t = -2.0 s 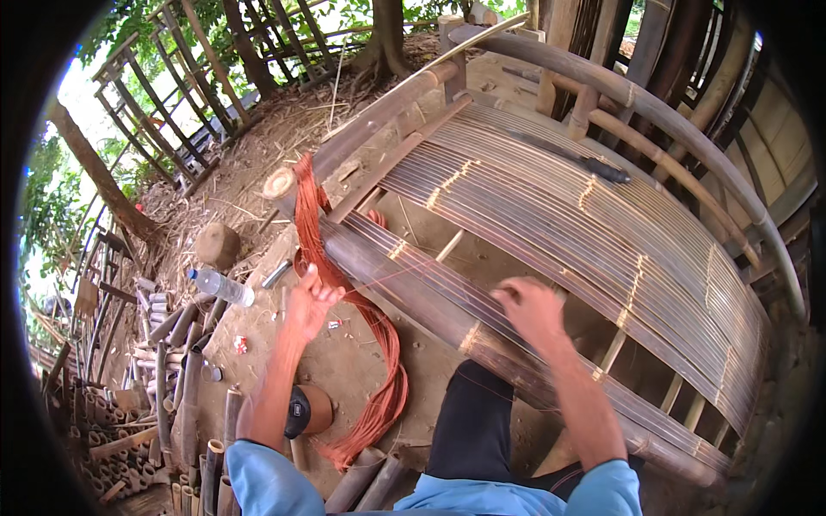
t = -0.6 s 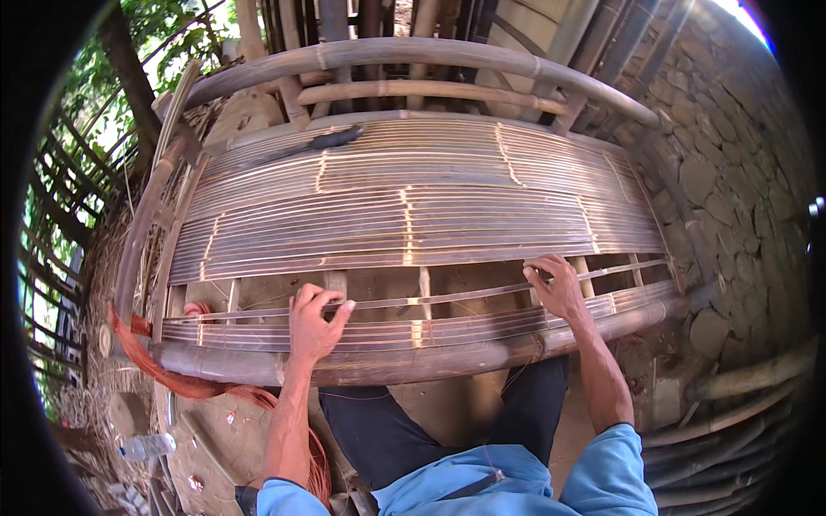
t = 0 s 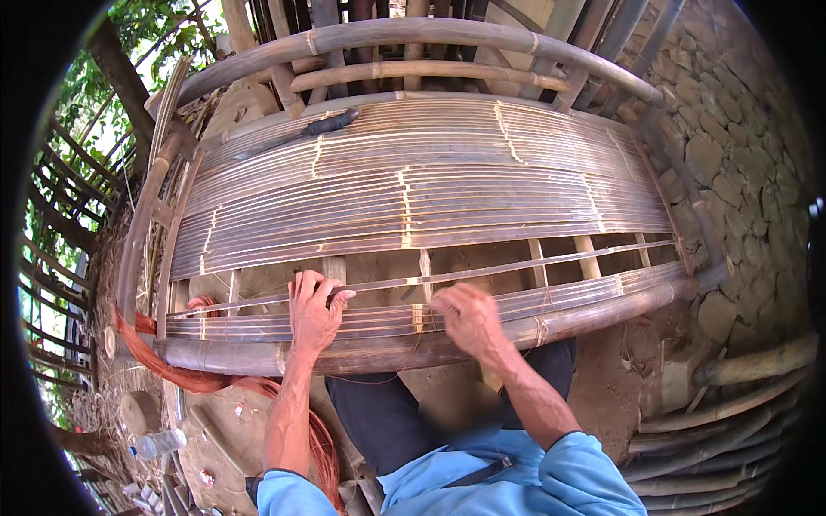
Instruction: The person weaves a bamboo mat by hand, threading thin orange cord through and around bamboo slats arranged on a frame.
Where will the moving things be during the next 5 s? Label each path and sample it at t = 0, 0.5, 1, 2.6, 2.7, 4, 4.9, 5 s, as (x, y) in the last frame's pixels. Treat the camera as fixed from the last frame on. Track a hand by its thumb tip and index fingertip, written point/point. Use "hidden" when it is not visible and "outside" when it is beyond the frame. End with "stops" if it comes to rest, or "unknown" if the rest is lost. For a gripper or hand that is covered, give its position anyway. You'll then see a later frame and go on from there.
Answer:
long thin bamboo slat: (418, 280) (429, 286) (422, 289) (420, 301) stops
thin orange cord: hidden hidden hidden (234, 358) (234, 361) (260, 279) (200, 385) (209, 396)
left hand: (352, 293)/(339, 289) (358, 301)/(345, 295) (364, 298)/(353, 287) (235, 391)/(235, 377) (230, 400)/(232, 390) (246, 286)/(238, 275) (182, 463)/(190, 474) (195, 512)/outside
right hand: (432, 309)/(433, 307) (570, 256)/(584, 249) (568, 251)/(575, 248) (490, 232)/(500, 236) (482, 232)/(492, 235) (266, 283)/(272, 277) (242, 289)/(246, 284) (251, 299)/(255, 291)

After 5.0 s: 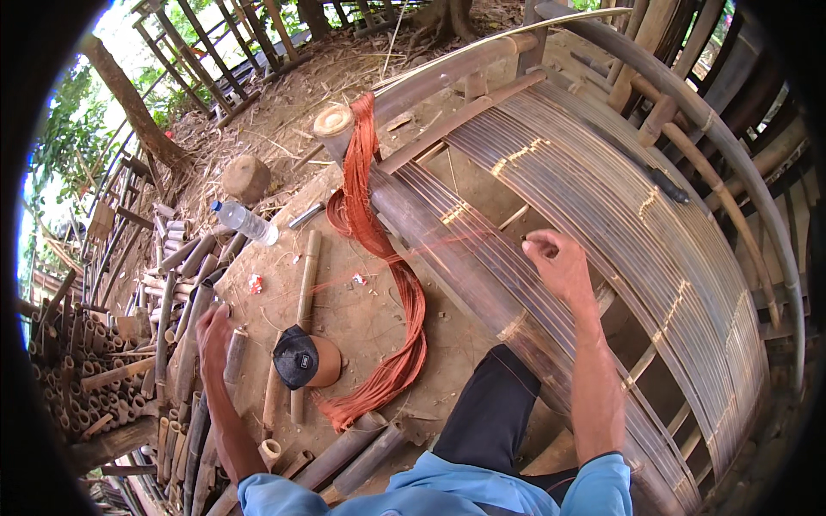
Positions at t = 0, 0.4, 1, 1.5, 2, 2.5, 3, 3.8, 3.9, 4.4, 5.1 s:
thin orange cord: (387, 262) (434, 246) (451, 247) (412, 245) hidden hidden hidden hidden hidden hidden hidden
thin orange cord: hidden hidden hidden hidden (605, 355) (559, 390) (595, 368) (613, 379) (613, 382) (578, 306) (629, 363)
left hand: (222, 311)/(224, 325) (244, 367)/(244, 373) (415, 272)/(415, 278) (333, 213)/(333, 235) (423, 335)/(402, 304) (502, 393)/(499, 395) (534, 293)/(551, 282) (610, 400)/(601, 392) (611, 402)/(597, 405) (430, 84)/(436, 85) (626, 353)/(628, 344)
right hand: (528, 243)/(530, 238) (528, 259)/(530, 259) (526, 260)/(528, 269) (527, 262)/(532, 266) (645, 347)/(646, 348) (639, 393)/(638, 411) (641, 392)/(639, 389) (629, 365)/(631, 362) (631, 366)/(632, 363) (631, 366)/(631, 363) (627, 367)/(624, 358)

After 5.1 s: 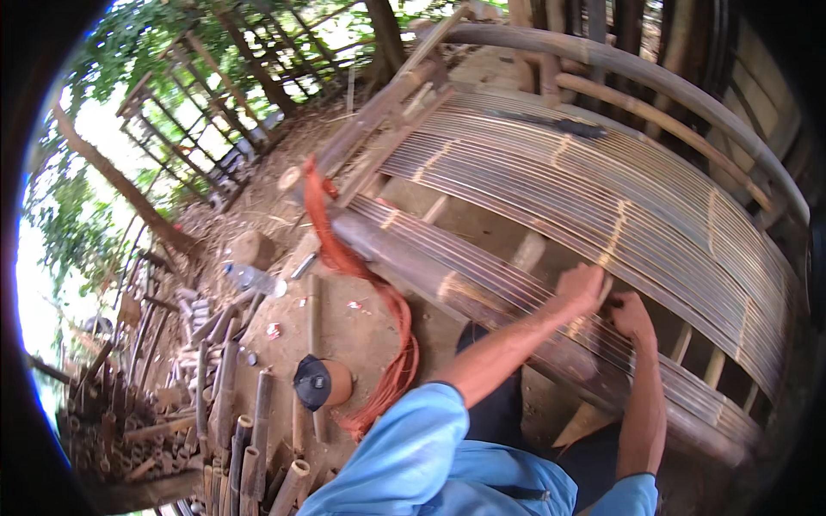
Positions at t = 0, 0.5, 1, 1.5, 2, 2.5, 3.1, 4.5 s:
thin orange cord: (604, 303) (618, 295) (572, 282) (578, 333) (567, 323) (545, 351) (531, 377) hidden
thin orange cord: (589, 431) (589, 431) (589, 431) (589, 431) (589, 431) (589, 431) hidden (596, 363)
left hand: (592, 294)/(592, 285) (586, 292)/(597, 270) (312, 277)/(309, 276) (317, 304)/(312, 305) (545, 336)/(534, 340) (469, 363)/(458, 395) (515, 419)/(493, 424) (424, 348)/(420, 376)
right hand: (606, 309)/(601, 302) (640, 298)/(634, 302) (653, 280)/(652, 278) (623, 320)/(626, 321) (611, 326)/(616, 331) (610, 330)/(615, 335) (538, 371)/(564, 371) (692, 367)/(690, 371)

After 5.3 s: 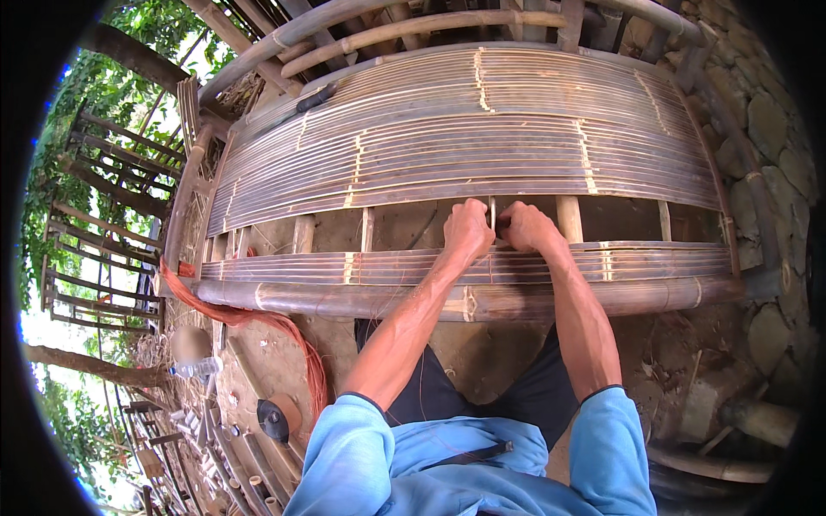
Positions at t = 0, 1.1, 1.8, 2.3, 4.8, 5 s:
thin orange cord: (492, 258) (479, 267) (477, 267) (492, 257) (617, 322) (633, 327)
left hand: (480, 222)/(478, 210) (472, 221)/(471, 212) (480, 221)/(473, 211) (445, 209)/(457, 201) (521, 270)/(516, 262) (425, 268)/(415, 275)
right hand: (503, 228)/(502, 220) (509, 222)/(517, 215) (501, 230)/(503, 224) (554, 195)/(546, 206) unknown

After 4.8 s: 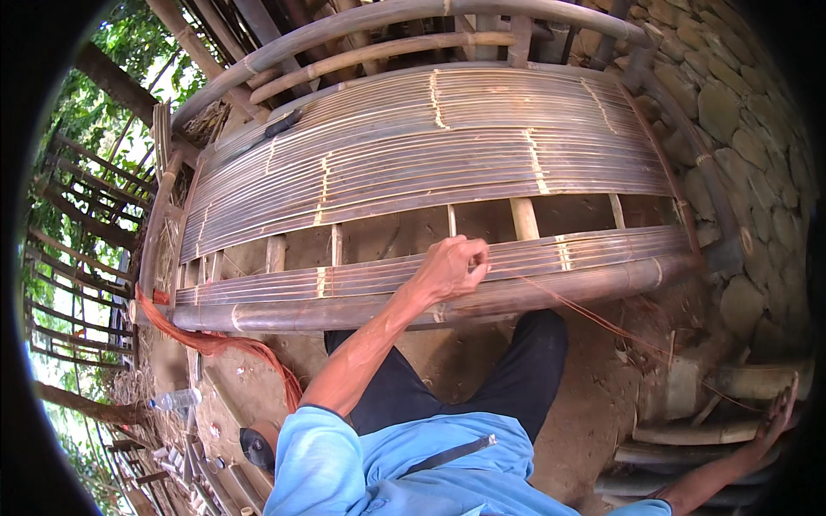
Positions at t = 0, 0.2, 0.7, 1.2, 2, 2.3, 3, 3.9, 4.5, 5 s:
thin orange cord: (581, 310) (599, 315) (482, 240) (470, 278) (438, 354) (429, 276) (376, 358) (451, 270) stops
thin orange cord: hidden hidden hidden hidden hidden hidden hidden (605, 269) (584, 214) (613, 208)
left hand: (481, 270)/(475, 263) (391, 273)/(382, 280) (405, 405)/(418, 378) (381, 276)/(433, 286) (247, 343)/(239, 352) (417, 286)/(408, 289) (322, 408)/(326, 430) (606, 336)/(604, 275) (523, 225)/(517, 226) (596, 226)/(593, 227)
right hand: (789, 385)/(791, 369) (746, 326)/(745, 313) (553, 283)/(551, 258) (421, 390)/(411, 390) (458, 322)/(457, 309) (473, 279)/(480, 260) (398, 333)/(428, 331) (602, 262)/(606, 269) (638, 225)/(633, 217) (619, 224)/(616, 225)

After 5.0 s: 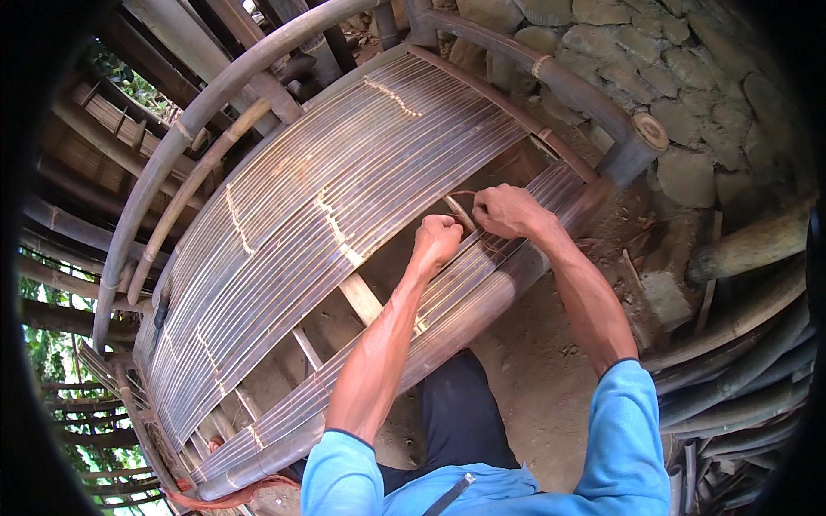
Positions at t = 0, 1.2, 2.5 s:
thin orange cord: (465, 196) (396, 427) (456, 360)
left hand: (457, 228)/(457, 227) outside (385, 314)/(374, 292)
right hand: (478, 213)/(477, 212) (472, 378)/(476, 367) (491, 257)/(505, 244)

